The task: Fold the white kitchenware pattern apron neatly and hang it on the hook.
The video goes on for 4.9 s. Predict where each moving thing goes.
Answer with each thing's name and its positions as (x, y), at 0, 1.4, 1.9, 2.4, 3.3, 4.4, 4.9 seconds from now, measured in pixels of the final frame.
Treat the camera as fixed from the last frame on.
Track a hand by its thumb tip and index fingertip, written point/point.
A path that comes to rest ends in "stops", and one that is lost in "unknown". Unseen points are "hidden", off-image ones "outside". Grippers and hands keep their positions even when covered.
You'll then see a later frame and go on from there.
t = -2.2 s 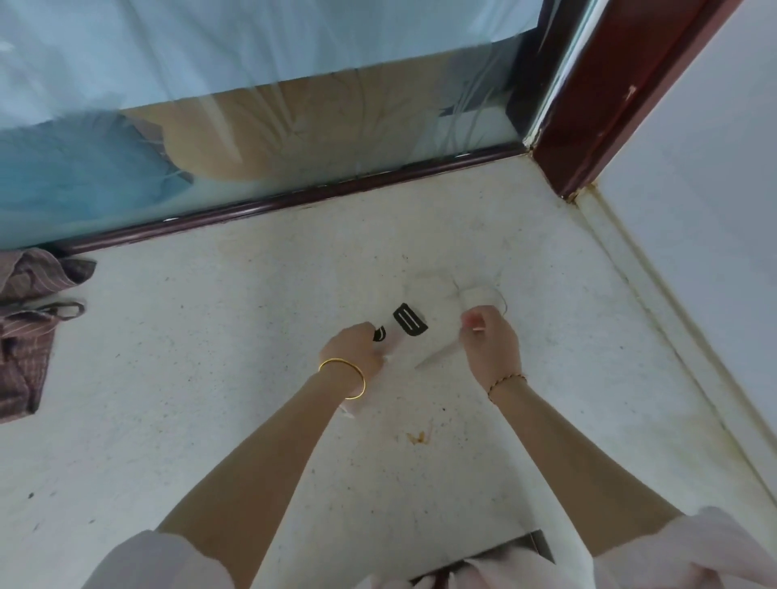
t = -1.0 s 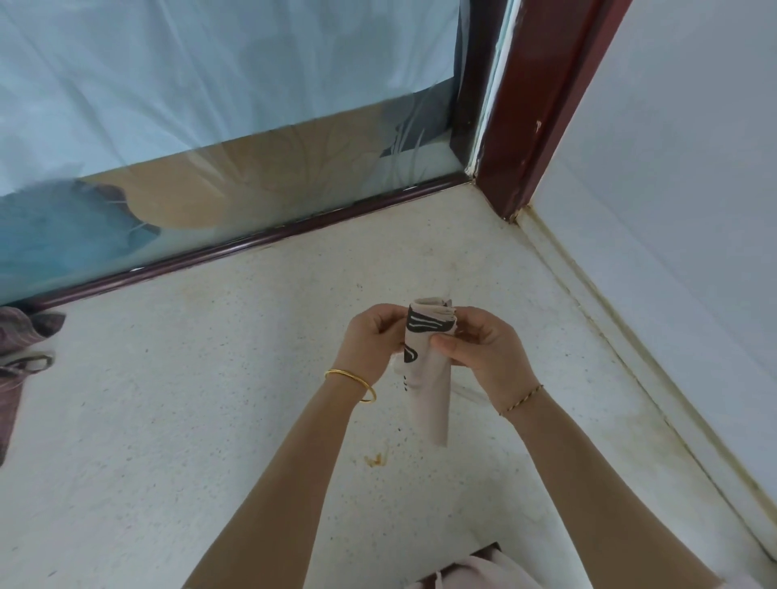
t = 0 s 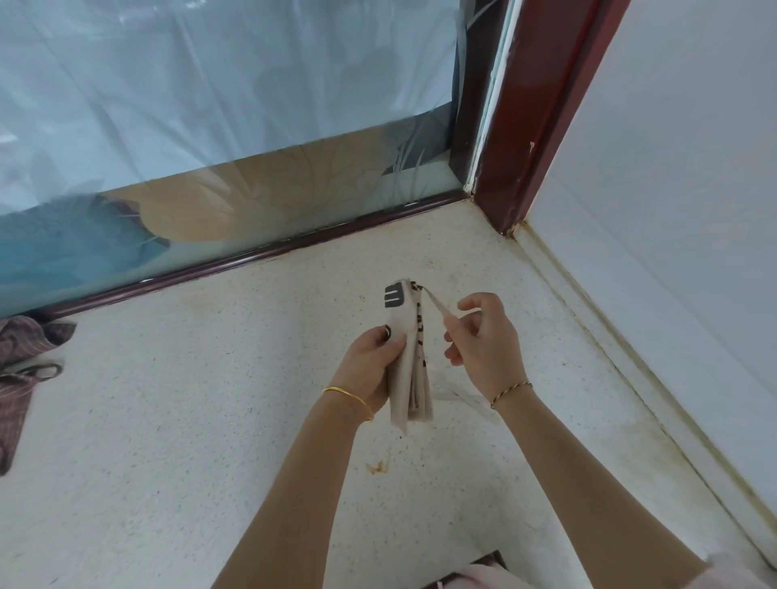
white kitchenware pattern apron: (407, 349) (414, 350) (417, 351) (417, 340) (391, 340) (405, 331) (402, 329)
left hand: (404, 339)/(413, 340) (403, 338)/(399, 318) (408, 327)/(410, 348) (431, 341)/(409, 321) (392, 342)/(391, 343) (410, 334)/(402, 328) (407, 329)/(392, 323)
right hand: (448, 314)/(456, 309) (430, 329)/(428, 341) (429, 331)/(428, 346) (438, 351)/(432, 353) (427, 350)/(425, 357) (435, 349)/(435, 344) (434, 348)/(441, 347)

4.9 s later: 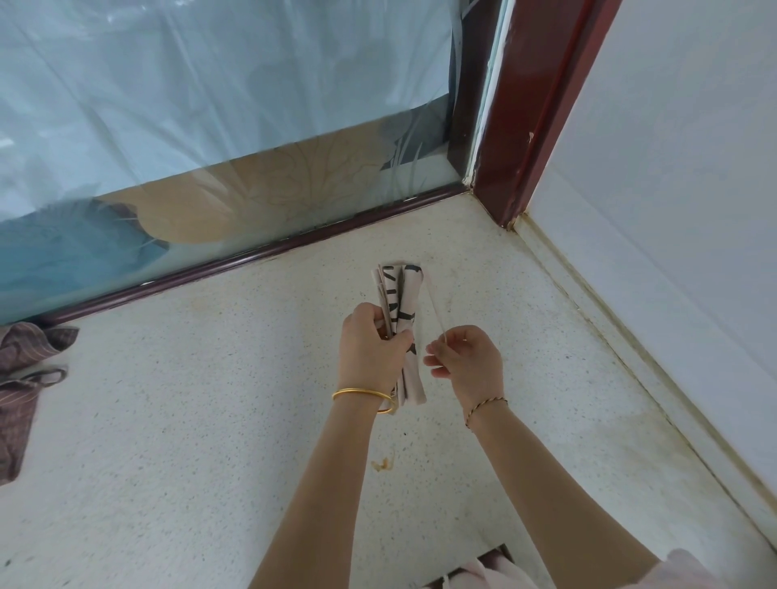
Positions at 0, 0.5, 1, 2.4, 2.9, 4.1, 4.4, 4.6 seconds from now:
white kitchenware pattern apron: (403, 327) (407, 327) (430, 344) (429, 330) (419, 342) (424, 356) (438, 340) (434, 332)
left hand: (408, 327)/(393, 321) (413, 327)/(396, 319) (400, 322)/(403, 336) (433, 319)/(423, 342) (403, 318)/(414, 333) (415, 337)/(412, 342) (427, 347)/(422, 344) (446, 331)/(423, 337)
right hand: (436, 345)/(443, 344) (436, 333)/(438, 344) (444, 325)/(424, 342) (437, 321)/(419, 328) (424, 328)/(413, 337) (425, 341)/(415, 351) (445, 326)/(450, 346) (444, 323)/(447, 342)

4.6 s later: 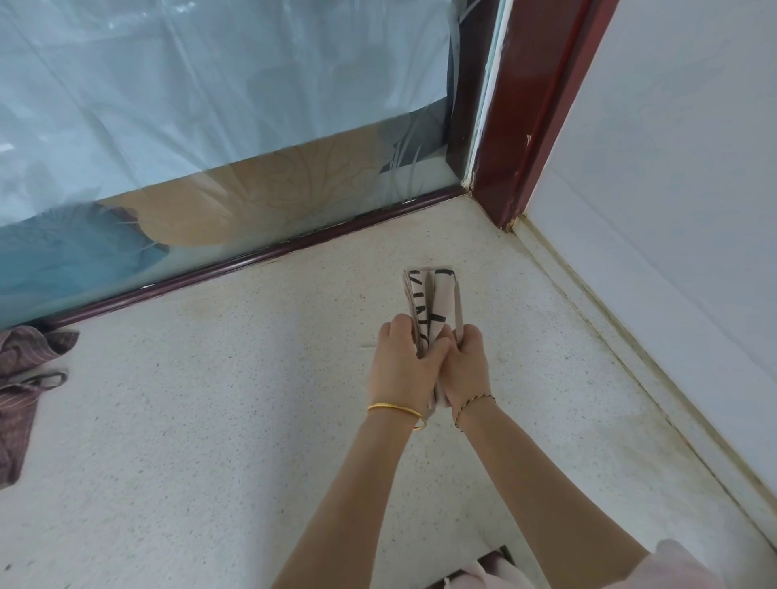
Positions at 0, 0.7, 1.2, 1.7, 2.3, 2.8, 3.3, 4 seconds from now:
white kitchenware pattern apron: (433, 333) (425, 325) (433, 362) (436, 348) (422, 342) (425, 405) (420, 408) (431, 412)
left hand: (446, 333)/(423, 338) (411, 328)/(419, 328) (434, 360)/(435, 343) (429, 344)/(429, 326) (407, 334)/(398, 334) (420, 406)/(429, 394) (410, 407)/(420, 401) (432, 411)/(442, 403)
right hand: (443, 324)/(447, 343) (422, 360)/(427, 370) (419, 336)/(434, 336) (454, 314)/(454, 329) (422, 331)/(447, 351) (436, 397)/(435, 400) (424, 413)/(419, 392) (440, 382)/(437, 389)

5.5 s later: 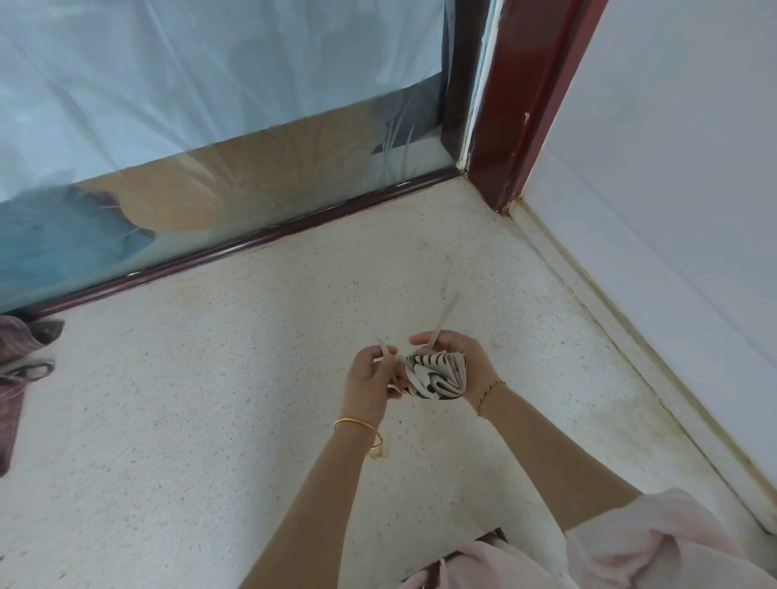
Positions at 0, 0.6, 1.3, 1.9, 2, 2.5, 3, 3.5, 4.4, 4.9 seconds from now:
white kitchenware pattern apron: (433, 376) (416, 416) (427, 432) (425, 423) (425, 422) (434, 428) (428, 425) (430, 420) (435, 411) (442, 416)
left hand: (388, 355)/(398, 356) (414, 389)/(412, 396) (424, 401)/(427, 411) (422, 406)/(428, 400) (423, 408)/(428, 400) (427, 425)/(432, 408) (427, 396)/(429, 389) (427, 400)/(430, 400) (427, 385)/(423, 389) (439, 386)/(433, 396)
right hand: (427, 344)/(413, 345) (426, 393)/(416, 396) (419, 388)/(430, 392) (437, 406)/(444, 422) (440, 393)/(434, 401) (436, 407)/(420, 404) (441, 403)/(430, 401) (463, 378)/(472, 387) (474, 376)/(484, 392) (426, 368)/(428, 392)

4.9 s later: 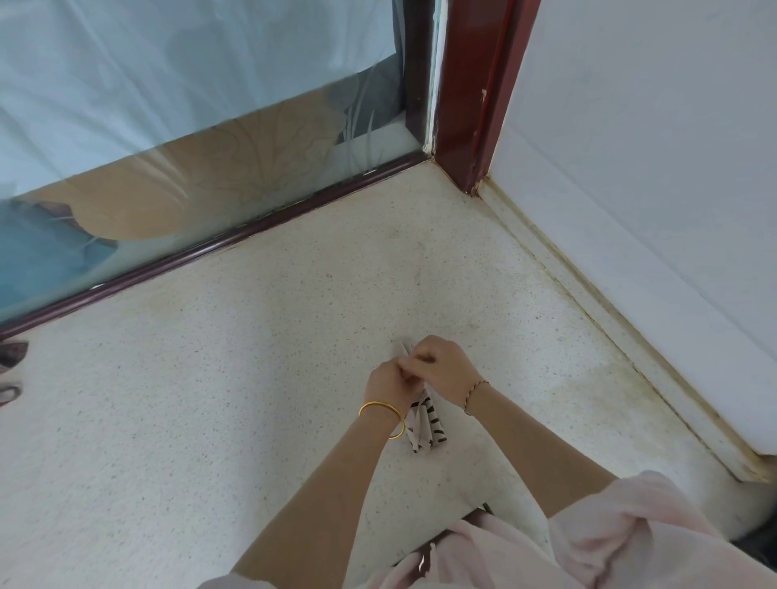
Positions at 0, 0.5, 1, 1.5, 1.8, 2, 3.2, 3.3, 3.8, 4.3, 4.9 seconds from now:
white kitchenware pattern apron: (421, 401) (418, 398) (416, 399) (418, 397) (421, 394) (422, 391) (421, 390) (421, 388) (412, 382) (410, 384) (405, 380)
left hand: (417, 372)/(413, 382) (408, 369)/(412, 377) (402, 366)/(395, 379) (406, 375)/(400, 369) (408, 374)/(402, 364) (405, 371)/(404, 365) (405, 368)/(406, 362) (405, 368)/(406, 364) (412, 371)/(413, 369) (399, 363)/(395, 356) (389, 362)/(389, 356)
right hand: (401, 356)/(405, 378) (417, 384)/(406, 375) (422, 382)/(418, 377) (421, 378)/(418, 379) (419, 371)/(411, 365) (419, 368)/(413, 369) (419, 367)/(414, 374) (420, 369)/(413, 378) (421, 374)/(424, 376) (443, 371)/(446, 368) (449, 367)/(451, 363)

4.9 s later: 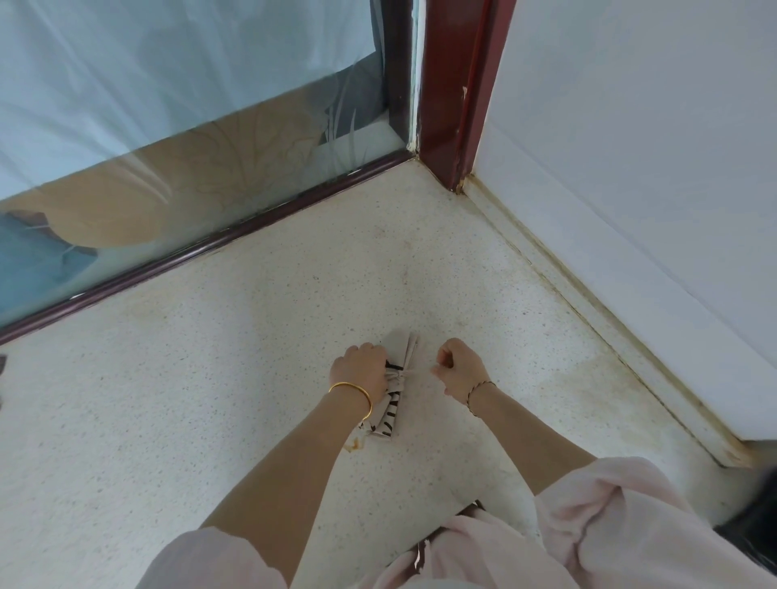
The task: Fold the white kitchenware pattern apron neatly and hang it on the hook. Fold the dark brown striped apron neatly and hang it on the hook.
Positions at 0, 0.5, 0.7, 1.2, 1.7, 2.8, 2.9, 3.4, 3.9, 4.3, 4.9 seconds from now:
white kitchenware pattern apron: (395, 381) (421, 311) (455, 277) outside hidden hidden hidden hidden hidden hidden hidden
left hand: (378, 364)/(378, 358) (401, 281)/(399, 279) (431, 236)/(433, 233) outside unknown
right hand: (438, 366)/(440, 363) (466, 290)/(458, 285) (487, 298)/(465, 259) outside unknown

